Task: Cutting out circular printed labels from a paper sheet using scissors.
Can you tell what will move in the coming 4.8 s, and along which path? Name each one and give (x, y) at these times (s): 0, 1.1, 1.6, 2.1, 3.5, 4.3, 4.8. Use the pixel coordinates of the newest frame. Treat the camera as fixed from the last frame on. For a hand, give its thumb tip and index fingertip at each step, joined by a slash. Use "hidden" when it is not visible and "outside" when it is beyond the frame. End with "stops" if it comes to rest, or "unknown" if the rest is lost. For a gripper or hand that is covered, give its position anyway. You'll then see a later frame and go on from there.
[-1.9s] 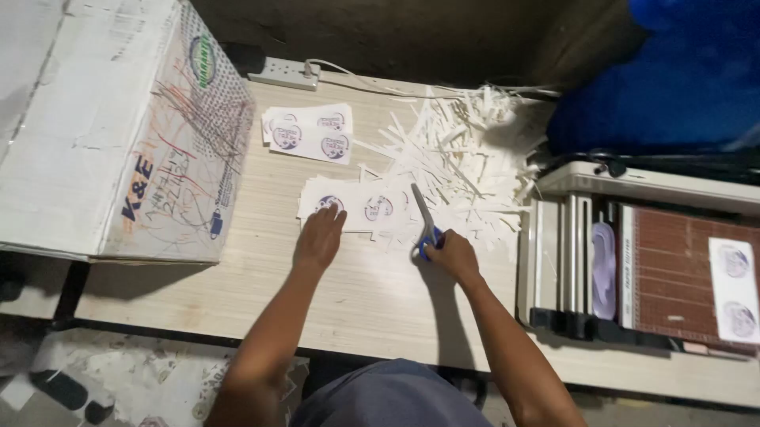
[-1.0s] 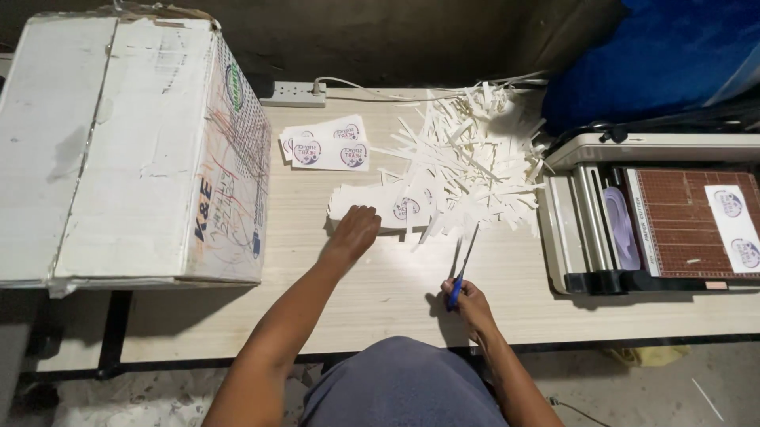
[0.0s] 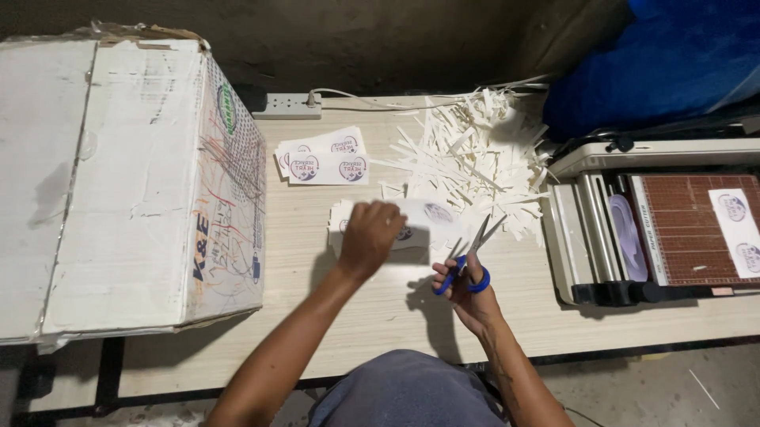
blue-handled scissors: (470, 255) (442, 238) (424, 269) (417, 263) (451, 248) (452, 236) (423, 263)
paper sheet with two round labels: (410, 217) (380, 248) (345, 208) (348, 206) (397, 209) (416, 189) (395, 151)
left hand: (397, 218)/(399, 216) (412, 260)/(415, 257) (387, 216)/(385, 211) (392, 213)/(390, 210) (433, 229)/(430, 222) (418, 229)/(411, 225) (404, 197)/(398, 192)
right hand: (471, 255)/(448, 262) (422, 259)/(427, 260) (409, 283)/(414, 284) (398, 286)/(406, 284) (430, 265)/(436, 274) (429, 250)/(436, 252) (406, 287)/(412, 287)

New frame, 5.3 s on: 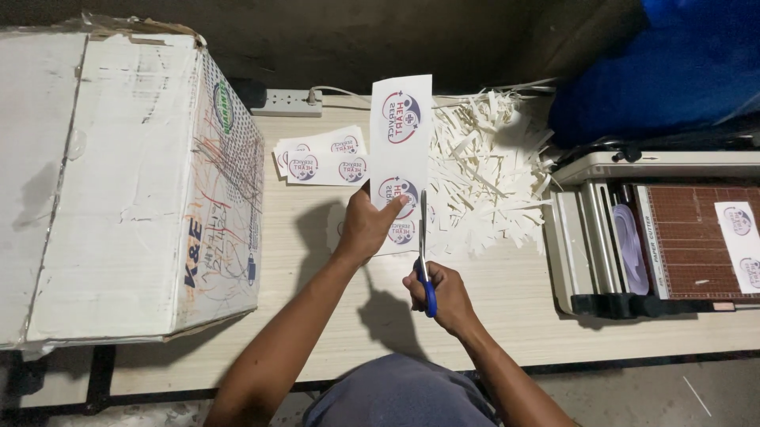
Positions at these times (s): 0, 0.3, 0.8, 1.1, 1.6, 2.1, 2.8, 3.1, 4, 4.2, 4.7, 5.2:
blue-handled scissors: (424, 259) (424, 258) (428, 245) (430, 243) (438, 229) (438, 228) (446, 212) (447, 211) (509, 189) (494, 197) (435, 238) (420, 248)
paper sheet with two round labels: (399, 149) (397, 149) (408, 169) (409, 169) (417, 183) (416, 183) (420, 192) (422, 192) (426, 205) (411, 197) (351, 200) (355, 195)
left hand: (407, 198)/(401, 197) (406, 200)/(402, 193) (412, 214)/(407, 206) (413, 215)/(407, 207) (418, 226)/(414, 218) (418, 226)/(415, 219) (423, 237)/(421, 231) (422, 238)/(422, 230) (378, 214)/(377, 203) (369, 230)/(390, 200) (400, 204)/(398, 197) (406, 198)/(401, 191)
right hand: (404, 277)/(411, 285) (404, 277)/(411, 284) (407, 265)/(414, 270) (408, 264)/(415, 273) (416, 251)/(420, 256) (415, 247)/(423, 259) (422, 229)/(421, 234) (423, 229)/(423, 235) (476, 207)/(478, 204) (461, 213)/(460, 212) (417, 257)/(420, 257) (401, 273)/(407, 275)

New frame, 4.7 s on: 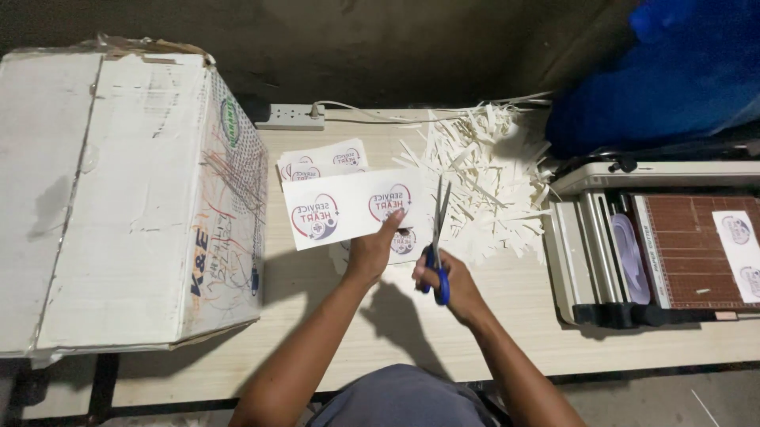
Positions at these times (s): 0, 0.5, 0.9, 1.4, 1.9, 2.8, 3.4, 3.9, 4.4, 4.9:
blue-handled scissors: (436, 246) (421, 255) (424, 252) (436, 243) (439, 243) (435, 249) (418, 256) (421, 254) (426, 243) (427, 241)
paper sheet with two round labels: (353, 209) (357, 204) (360, 199) (376, 206) (375, 202) (385, 169) (390, 148) (395, 149) (404, 163) (406, 163)
left hand: (401, 212)/(399, 205) (406, 206)/(402, 200) (409, 204)/(405, 200) (422, 217)/(420, 215) (422, 218)/(418, 216) (400, 209)/(393, 193) (401, 202)/(392, 183) (404, 201)/(395, 184) (410, 213)/(406, 198) (411, 215)/(407, 202)
right hand: (418, 264)/(421, 264) (402, 279)/(408, 282) (405, 275)/(412, 283) (414, 262)/(420, 268) (418, 262)/(426, 270) (414, 268)/(417, 266) (400, 280)/(405, 283) (401, 276)/(409, 285) (405, 264)/(410, 271) (406, 261)/(413, 271)

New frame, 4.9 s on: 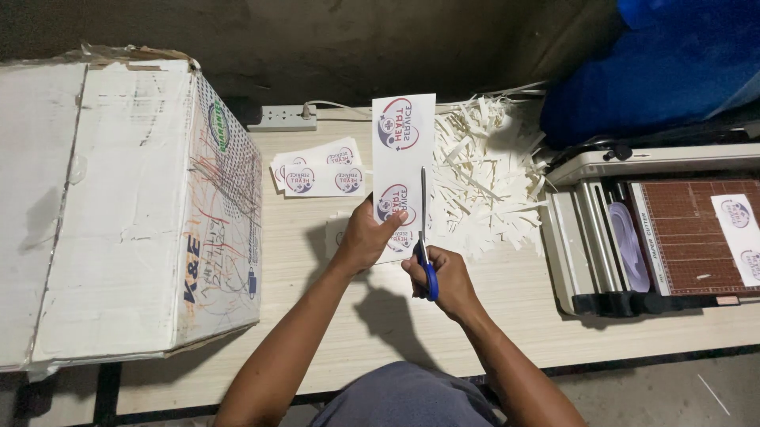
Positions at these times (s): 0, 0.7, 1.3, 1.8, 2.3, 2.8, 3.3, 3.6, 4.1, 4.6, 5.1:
blue-handled scissors: (424, 240) (433, 228) (444, 216) (451, 215) (435, 246) (434, 229) (450, 251) (452, 256) stops
paper sheet with two round labels: (400, 163) (408, 178) (420, 188) (423, 200) (397, 237) (364, 242) (327, 177) (327, 176) (328, 177) (326, 177) (321, 159)
left hand: (406, 214)/(403, 201) (413, 227)/(409, 213) (418, 238)/(418, 220) (422, 250)/(423, 231) (397, 243)/(399, 234) (325, 235)/(324, 232) (295, 180)/(291, 179) (295, 179)/(282, 170) (301, 175)/(282, 165) (294, 166)/(289, 165) (290, 159)/(276, 148)
right hand: (403, 261)/(411, 270) (409, 248)/(413, 255) (420, 234)/(418, 237) (426, 233)/(422, 232) (420, 266)/(432, 269) (419, 249)/(423, 251) (433, 266)/(447, 273) (439, 271)/(459, 278) stops

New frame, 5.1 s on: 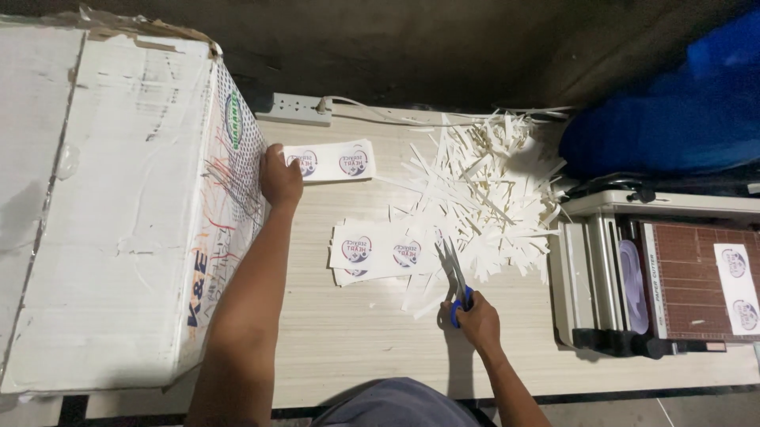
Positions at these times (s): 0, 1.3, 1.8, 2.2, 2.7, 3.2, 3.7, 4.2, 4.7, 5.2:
blue-handled scissors: (458, 286) (464, 287) (491, 240) (494, 242) (461, 257) (427, 284) (433, 283) (452, 274) (467, 276) (489, 260)
paper sheet with two round labels: (329, 163) (342, 206) stops
paper sheet with two round labels: (381, 250) (410, 251) (422, 235) (402, 233) (357, 231) (351, 215) (359, 213) (381, 223) (386, 217) (434, 207)
stack of trimmed label sheets: (329, 165) (349, 219) stops
left hand: (296, 160)/(282, 147) (384, 262)/(382, 260) (368, 249)/(364, 246) (367, 265)/(364, 244) (414, 251)/(413, 239) (411, 236)/(408, 223) (418, 236)/(416, 226) (437, 251)/(429, 239) (436, 255)/(432, 246) (438, 271)/(432, 251)
right hand: (446, 303)/(466, 306) (449, 305)/(463, 309) (475, 246)/(468, 258) (464, 258)/(467, 265) (436, 277)/(439, 273) (406, 314)/(410, 312) (411, 307)/(416, 314) (427, 297)/(431, 300) (438, 293)/(443, 299) (454, 275)/(457, 275)

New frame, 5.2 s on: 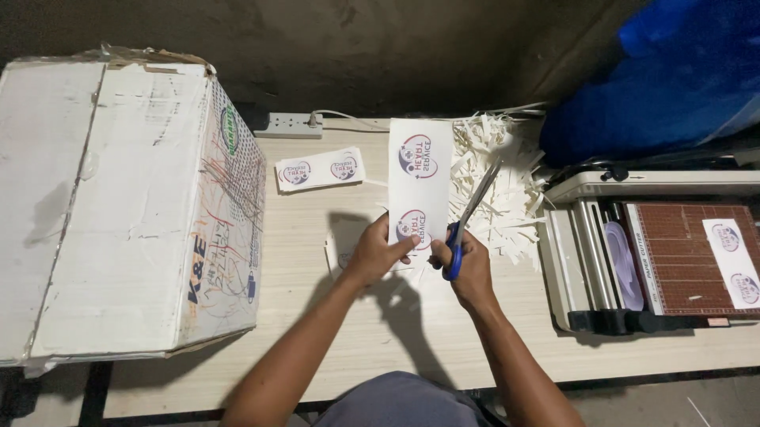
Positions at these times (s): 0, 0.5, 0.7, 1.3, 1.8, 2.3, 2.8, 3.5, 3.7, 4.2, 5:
blue-handled scissors: (463, 225) (412, 270) (409, 263) (415, 259) (421, 245) (423, 244) (431, 232) (441, 216) (443, 217) (451, 212) (498, 198)
paper sheet with two round labels: (417, 190) (377, 152) (379, 152) (386, 154) (400, 168) (402, 171) (408, 184) (418, 194) (419, 195) (425, 205) (413, 228)
left hand: (418, 237)/(413, 223) (385, 205)/(378, 192) (387, 205)/(380, 192) (393, 207)/(386, 188) (403, 219)/(394, 198) (405, 221)/(397, 201) (411, 233)/(407, 218) (415, 244)/(414, 226) (416, 245)/(415, 227) (423, 252)/(421, 232) (371, 239)/(361, 217)
right hand: (433, 241)/(437, 242) (396, 293)/(401, 293) (391, 287)/(397, 290) (396, 279)/(403, 286) (402, 267)/(407, 272) (403, 265)/(410, 275) (410, 251)/(412, 257) (420, 234)/(417, 235) (418, 234)/(417, 238) (428, 227)/(424, 227) (469, 219)/(475, 216)

